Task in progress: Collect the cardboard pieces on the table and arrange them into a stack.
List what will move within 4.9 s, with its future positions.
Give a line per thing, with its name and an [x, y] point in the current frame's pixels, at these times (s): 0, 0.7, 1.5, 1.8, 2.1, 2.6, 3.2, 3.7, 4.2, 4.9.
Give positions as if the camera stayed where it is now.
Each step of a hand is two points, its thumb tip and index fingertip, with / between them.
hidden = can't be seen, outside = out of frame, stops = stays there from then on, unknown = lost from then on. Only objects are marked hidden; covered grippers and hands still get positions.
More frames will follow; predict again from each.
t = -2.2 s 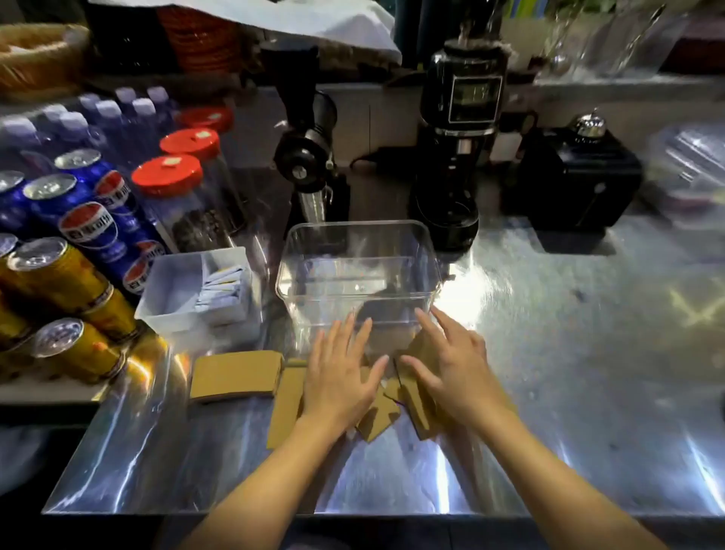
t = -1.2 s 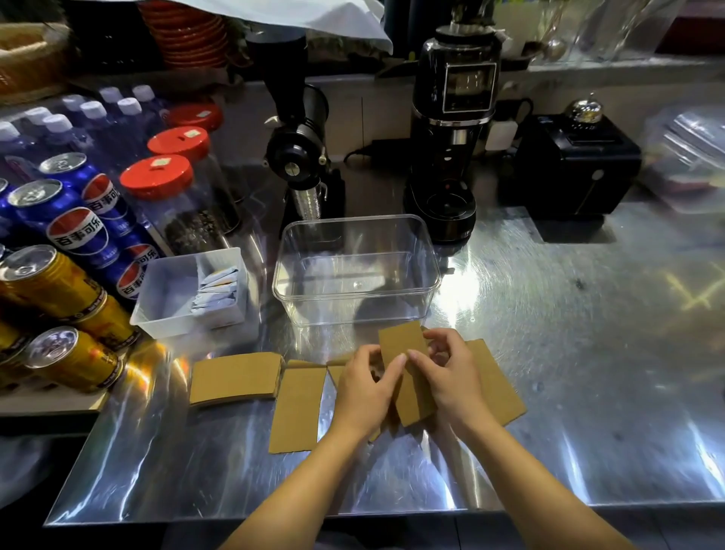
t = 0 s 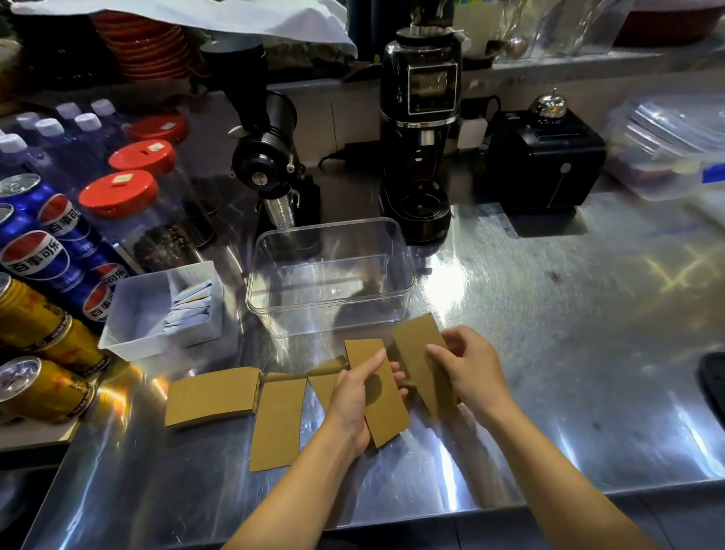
brown cardboard sleeve: [426, 363] [357, 389] [348, 405] [337, 431] hidden hidden hidden hidden hidden hidden
brown cardboard sleeve: [401, 360] [404, 365] [388, 393] [357, 407] [296, 395] [284, 408] [279, 416] [274, 431] hidden hidden
brown cardboard sleeve: [325, 387] [325, 387] [325, 387] [325, 387] [325, 387] [338, 399] [334, 398] [312, 381] [255, 415] [221, 440]
brown cardboard sleeve: [278, 422] [278, 422] [278, 422] [278, 422] [278, 422] [278, 422] [278, 422] [278, 422] [278, 422] [270, 436]
left hand: [389, 353]/[402, 363] [363, 354]/[359, 334] [366, 345]/[391, 361] [374, 386]/[383, 360] [296, 342]/[309, 339] [283, 346]/[294, 349] [278, 354]/[282, 350] [286, 363]/[297, 354] [256, 378]/[247, 348] [214, 395]/[210, 381]
right hand: [427, 344]/[432, 341] [393, 360]/[415, 334] [378, 345]/[383, 338] [364, 353]/[371, 345] [338, 387]/[374, 364] [324, 397]/[356, 367] [314, 410]/[355, 371] [312, 370]/[327, 354] [303, 376]/[312, 372] [280, 434]/[302, 374]

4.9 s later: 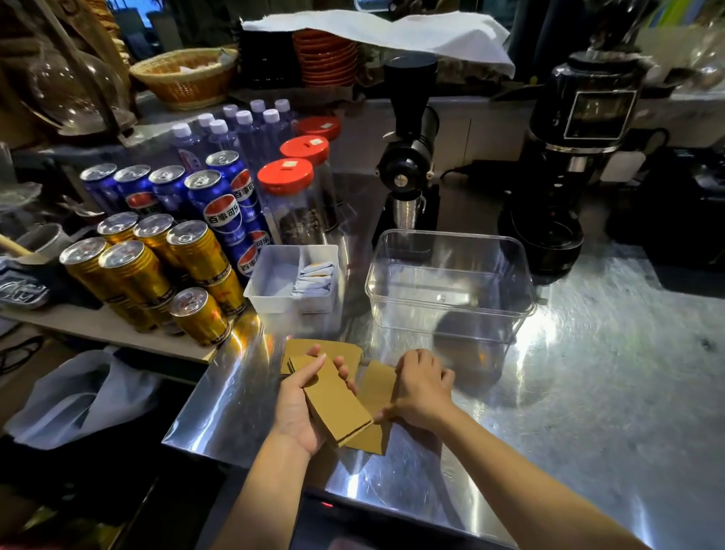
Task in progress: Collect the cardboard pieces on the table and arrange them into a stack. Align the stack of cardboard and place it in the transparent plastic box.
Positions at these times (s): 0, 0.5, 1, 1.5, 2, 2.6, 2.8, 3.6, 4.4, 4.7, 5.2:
brown cardboard sleeve: [331, 398] [362, 379] hidden hidden hidden hidden hidden hidden hidden hidden hidden
brown cardboard sleeve: [374, 408] [443, 373] [431, 399] [456, 394] [476, 395] [476, 392] [475, 394] [473, 393] [474, 391] [433, 363] [318, 336]
left hand: [333, 358]/[328, 345] [363, 339]/[362, 327] [434, 385]/[443, 363] [434, 427]/[437, 401] [453, 394]/[443, 375] [428, 357]/[441, 367] [434, 360]/[445, 364] [427, 397]/[431, 381] [423, 391]/[426, 379] [387, 360]/[381, 345] [291, 336]/[289, 331]
right hand: [370, 412]/[398, 365] [457, 348]/[461, 337] [422, 362]/[426, 345] [457, 379]/[468, 360] [477, 382]/[486, 381] [495, 365]/[488, 371] [493, 369]/[485, 372] [495, 372]/[491, 384] [500, 399]/[501, 387] [460, 369]/[465, 358] [354, 346]/[360, 339]

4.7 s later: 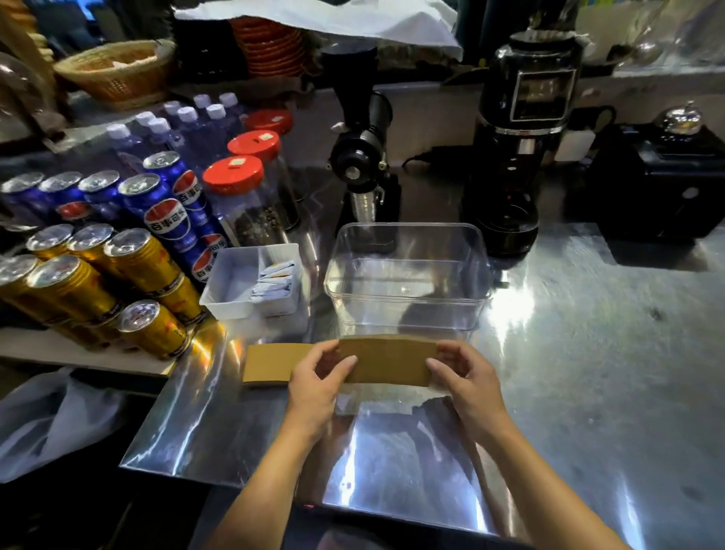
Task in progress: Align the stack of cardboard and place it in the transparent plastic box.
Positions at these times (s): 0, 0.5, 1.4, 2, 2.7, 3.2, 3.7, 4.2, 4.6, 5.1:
brown cardboard sleeve: [387, 362] [287, 345] hidden hidden hidden hidden hidden hidden hidden hidden
stack of brown cardboard sleeves: [278, 363] [278, 363] [313, 353] [430, 358] [429, 364] [426, 366] [429, 367] [436, 368] [434, 351] [412, 231]
left hand: [353, 359]/[345, 344] [254, 341]/[253, 336] [308, 354]/[306, 354] [415, 376]/[407, 346] [400, 335]/[415, 344] [423, 364]/[413, 342] [404, 382]/[402, 346] [400, 382]/[400, 345] [395, 363]/[396, 332] [382, 233]/[380, 223]
right hand: [426, 362]/[429, 351] [319, 347]/[325, 339] [334, 354]/[344, 362] [453, 380]/[463, 350] [462, 343]/[452, 354] [467, 345]/[456, 355] [456, 343]/[455, 341] [466, 394]/[471, 350] [469, 370]/[472, 341] [445, 237]/[455, 233]

